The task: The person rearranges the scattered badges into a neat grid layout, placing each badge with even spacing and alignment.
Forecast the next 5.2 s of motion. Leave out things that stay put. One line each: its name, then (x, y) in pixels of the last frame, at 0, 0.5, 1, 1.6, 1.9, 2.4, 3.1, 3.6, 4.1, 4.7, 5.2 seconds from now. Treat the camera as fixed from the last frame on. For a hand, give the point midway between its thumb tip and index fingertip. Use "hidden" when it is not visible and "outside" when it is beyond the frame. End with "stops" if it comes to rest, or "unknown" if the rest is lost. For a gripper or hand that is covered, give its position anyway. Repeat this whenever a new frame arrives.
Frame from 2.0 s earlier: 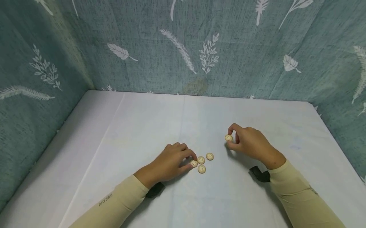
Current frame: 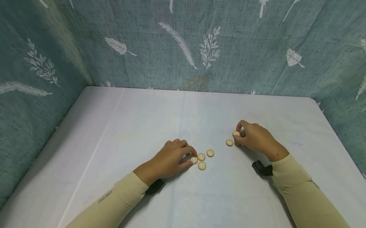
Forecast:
right hand: (231, 134) (231, 135) (231, 135) (231, 135) (230, 133) (228, 131) (221, 135) (213, 143) (207, 150) (205, 154) (205, 155)

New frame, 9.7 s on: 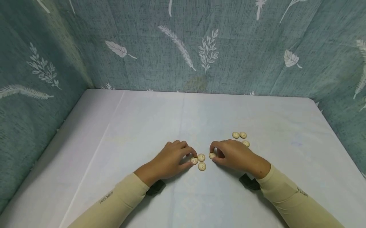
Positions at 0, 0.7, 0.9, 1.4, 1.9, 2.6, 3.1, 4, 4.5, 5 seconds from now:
round cream badge: (212, 155) (213, 155) (215, 150) (220, 142) (223, 136) (226, 135) stops
right hand: (207, 156) (208, 155) (210, 151) (216, 142) (218, 136) (220, 136) (222, 136) (211, 144) (203, 158) (199, 165)

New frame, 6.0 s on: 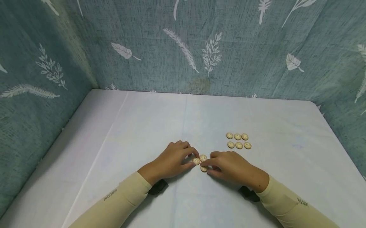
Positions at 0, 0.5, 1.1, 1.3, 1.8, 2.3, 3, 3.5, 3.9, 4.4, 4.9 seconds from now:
round cream badge: (204, 168) (204, 169) (207, 170) (209, 170) (215, 165) (219, 162) (224, 161) (230, 159) (236, 159) (243, 155) (247, 153)
right hand: (200, 169) (201, 169) (203, 170) (204, 170) (211, 165) (214, 163) (220, 160) (225, 160) (231, 160) (238, 156) (241, 154)

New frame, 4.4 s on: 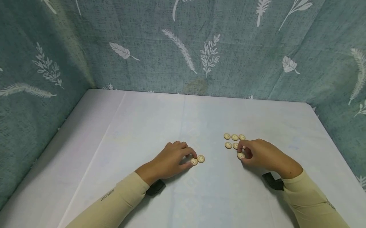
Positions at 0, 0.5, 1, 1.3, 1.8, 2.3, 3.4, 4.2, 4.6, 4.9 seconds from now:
right hand: (235, 156) (238, 155) (241, 154) (241, 154) (241, 154) (235, 152) (221, 157) (208, 151) (206, 152) (203, 155)

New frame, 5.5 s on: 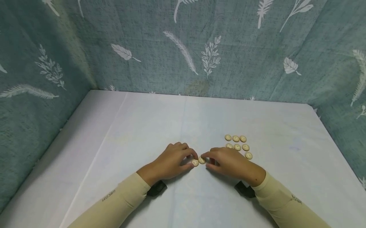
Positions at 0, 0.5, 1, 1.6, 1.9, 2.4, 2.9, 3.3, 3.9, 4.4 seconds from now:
round cream badge: (202, 160) (203, 164) (203, 166) (204, 168) (204, 168) (206, 169) (210, 166) (219, 165) (228, 162) (232, 160)
right hand: (200, 161) (199, 164) (200, 167) (199, 168) (199, 167) (201, 168) (205, 166) (215, 165) (222, 163) (227, 159)

